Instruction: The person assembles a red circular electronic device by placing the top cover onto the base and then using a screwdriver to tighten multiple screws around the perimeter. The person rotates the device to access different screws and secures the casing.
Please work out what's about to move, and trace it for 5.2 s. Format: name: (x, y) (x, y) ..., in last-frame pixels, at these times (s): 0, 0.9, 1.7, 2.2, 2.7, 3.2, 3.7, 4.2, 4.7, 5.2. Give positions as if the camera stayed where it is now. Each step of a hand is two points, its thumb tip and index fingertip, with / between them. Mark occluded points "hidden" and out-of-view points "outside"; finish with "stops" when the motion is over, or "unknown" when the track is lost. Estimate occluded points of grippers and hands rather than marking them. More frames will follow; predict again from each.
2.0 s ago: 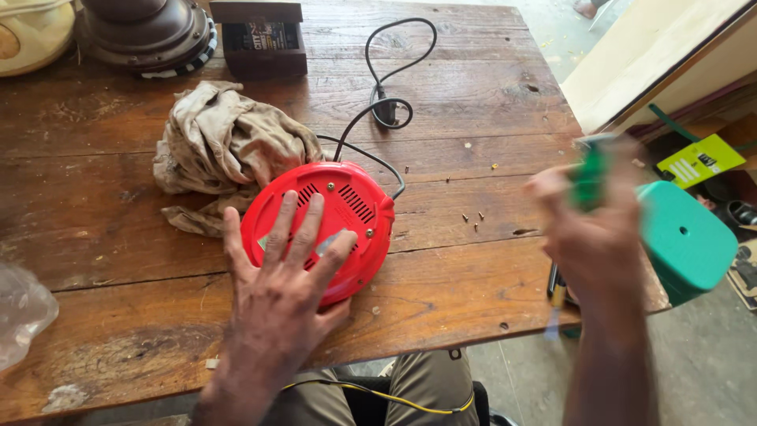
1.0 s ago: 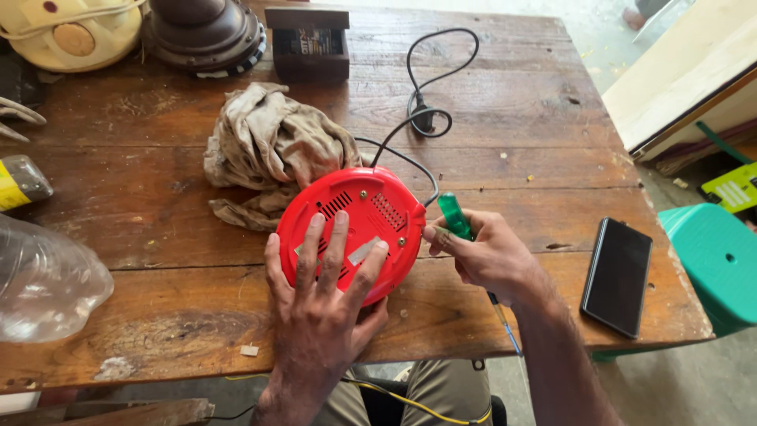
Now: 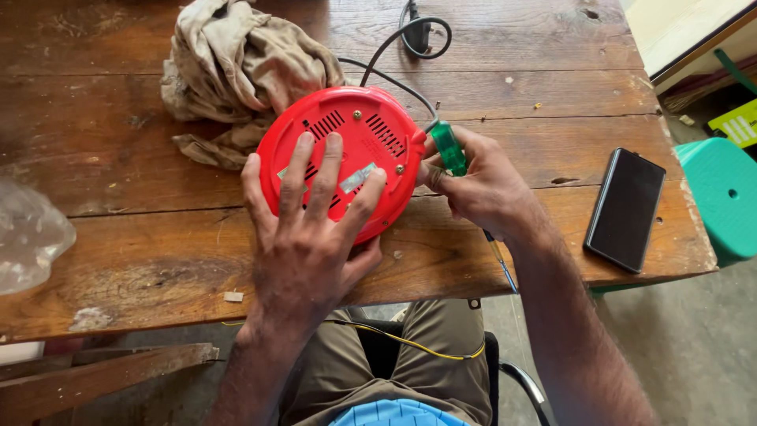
red circular electronic device: (339, 166) (340, 169) (340, 169) (328, 171) (319, 152) (318, 158) (321, 158) (324, 161) (323, 161) (312, 159)
green-handled screwdriver: (467, 192) (544, 186) (578, 197) (578, 193) (583, 165) (528, 171) (521, 176) (519, 160) (485, 125) (475, 114)
stained beige cloth: (248, 71) (248, 71) (79, 72) (127, 93) stops
left hand: (377, 240)/(376, 175) (328, 137)/(303, 117) (288, 82)/(232, 73) (379, 206)/(383, 96) (379, 213)/(420, 142) (406, 189)/(403, 111) (402, 175)/(403, 106) (408, 177)/(401, 103) (398, 197)/(401, 105) (372, 108)/(350, 54)
right hand: (418, 168)/(418, 155) (519, 138)/(501, 107) (626, 125)/(579, 92) (638, 133)/(591, 97) (726, 229)/(589, 158) (549, 231)/(531, 158) (651, 213)/(519, 176) (619, 164)/(577, 69) (509, 110)/(575, 46) (499, 118)/(536, 58)

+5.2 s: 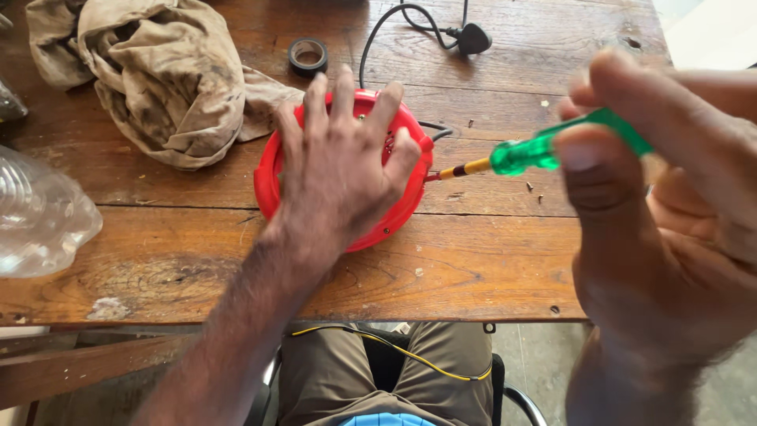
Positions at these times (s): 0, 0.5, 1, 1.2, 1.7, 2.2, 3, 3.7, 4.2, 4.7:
green-handled screwdriver: (532, 151) (519, 136) (517, 114) (519, 125) (503, 117) (506, 139) (500, 143) (511, 148) (507, 132) (512, 123)
left hand: (410, 125)/(392, 69) (399, 118)/(365, 90) (398, 123)/(364, 93) (396, 120)/(364, 92) (399, 121)/(364, 90) (404, 120)/(371, 99) (398, 114)/(364, 91) (399, 117)/(367, 88) (406, 117)/(370, 100) (411, 118)/(369, 99)
right hand: (560, 160)/(606, 101) (560, 112)/(597, 25) (588, 115)/(613, 48) (590, 112)/(606, 54) (585, 111)/(588, 71) (502, 39)/(490, 45) (612, 74)/(543, 91) (621, 101)/(535, 129) (480, 150)/(487, 76) (468, 142)/(494, 76)

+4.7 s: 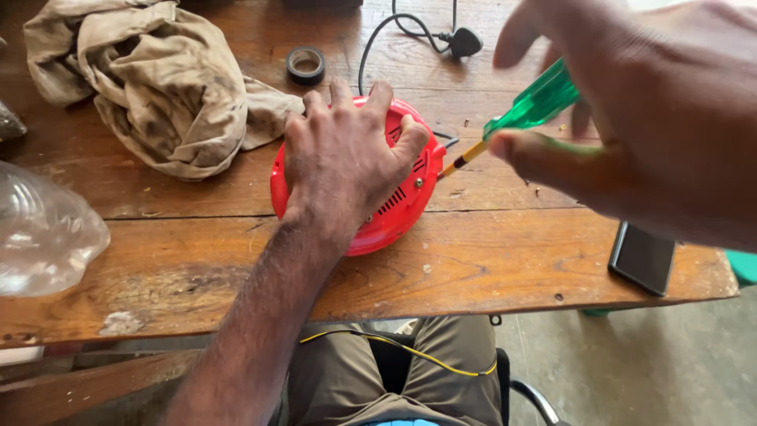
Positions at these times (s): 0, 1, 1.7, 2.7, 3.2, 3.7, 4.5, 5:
red circular electronic device: (357, 175) (347, 177) (355, 183) (351, 191) (352, 187) (351, 188) (354, 183) (351, 190)
green-handled screwdriver: (515, 118) (499, 123) (641, 143) (475, 190) (449, 195) (448, 188) (452, 189) (610, 221)
left hand: (411, 121)/(368, 104) (398, 120)/(363, 95) (344, 126)/(286, 123) (361, 146)/(326, 81) (367, 144)/(328, 78) (374, 148)/(344, 88) (388, 136)/(357, 83) (386, 139)/(351, 71)
right hand: (475, 138)/(494, 76) (469, 113)/(488, 77) (639, 179)/(636, 147) (445, 220)/(436, 214) (427, 214)/(424, 206) (425, 225)/(430, 207) (428, 222)/(425, 201) (634, 220)/(710, 184)

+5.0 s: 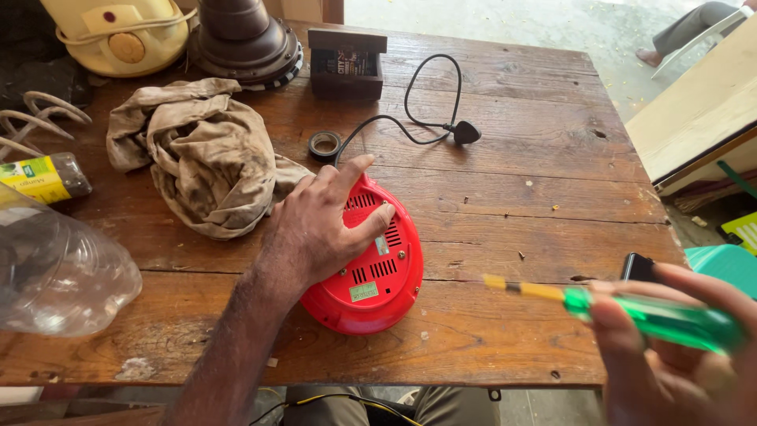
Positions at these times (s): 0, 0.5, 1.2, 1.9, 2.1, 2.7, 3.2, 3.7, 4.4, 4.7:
green-handled screwdriver: (591, 304) (561, 316) (539, 303) (506, 279) (499, 279) (495, 283) (494, 274) (510, 282) (495, 274) (485, 265)
right hand: (610, 306)/(679, 275) (593, 301)/(629, 300) (543, 296)/(650, 265) (534, 255)/(565, 212) (538, 260)/(557, 215) (526, 269)/(541, 219) (528, 263)/(531, 210) (556, 270)/(567, 212) (528, 267)/(553, 214) (512, 270)/(545, 215)

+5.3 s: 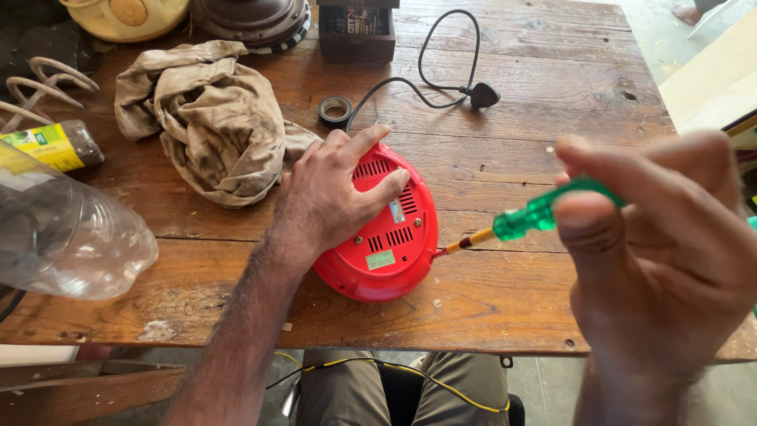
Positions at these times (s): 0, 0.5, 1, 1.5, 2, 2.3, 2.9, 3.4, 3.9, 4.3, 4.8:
green-handled screwdriver: (518, 221) (510, 213) (509, 226) (511, 213) (512, 221) (503, 215) (507, 223) (516, 197) (519, 229) (732, 200) (580, 248)
left hand: (405, 180)/(379, 129) (406, 181)/(380, 130) (405, 181)/(377, 131) (406, 180)/(377, 129) (406, 179)/(377, 127) (405, 181)/(377, 132) (406, 179)/(378, 127) (404, 192)/(390, 124) (399, 182)/(380, 126) (387, 175)/(358, 127) (357, 187)/(307, 164)
right hand: (562, 191)/(581, 146) (567, 197)/(579, 155) (559, 191)/(580, 155) (585, 198)/(584, 143) (560, 189)/(584, 136) (560, 196)/(561, 139) (539, 177)/(554, 132) (554, 204)/(508, 261) (547, 214)/(480, 279) outside/(755, 145) (534, 222)/(546, 234)

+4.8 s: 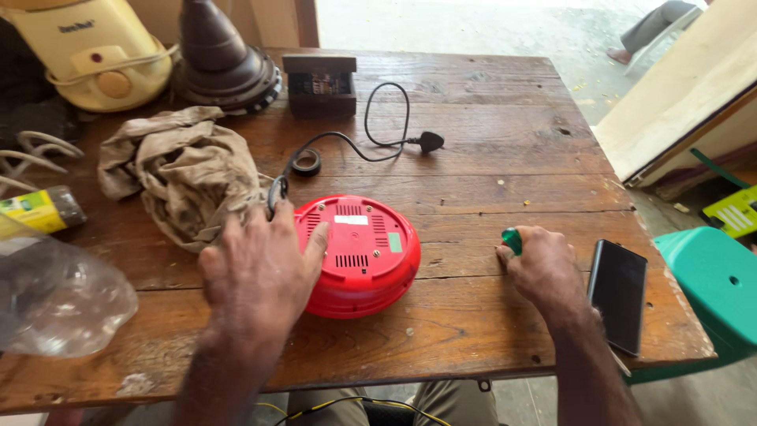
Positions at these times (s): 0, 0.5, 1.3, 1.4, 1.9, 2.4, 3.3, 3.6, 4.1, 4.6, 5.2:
green-handled screwdriver: (538, 270) (465, 314) (453, 334) (456, 331) (461, 321) (570, 352) (518, 318) (476, 306) (463, 283) (459, 288) (441, 281)
left hand: (326, 230)/(280, 212) (380, 221)/(346, 180) (374, 224)/(332, 192) (373, 224)/(332, 200) (373, 222)/(331, 195) stops
right hand: (495, 249)/(508, 259) (426, 321)/(424, 324) (408, 314)/(417, 331) (408, 315)/(416, 328) (415, 305)/(423, 307) (653, 364)/(584, 322) (620, 353)/(529, 317) (543, 337)/(572, 252) (512, 281)/(519, 226) (498, 266)/(519, 244) (487, 273)/(500, 215)

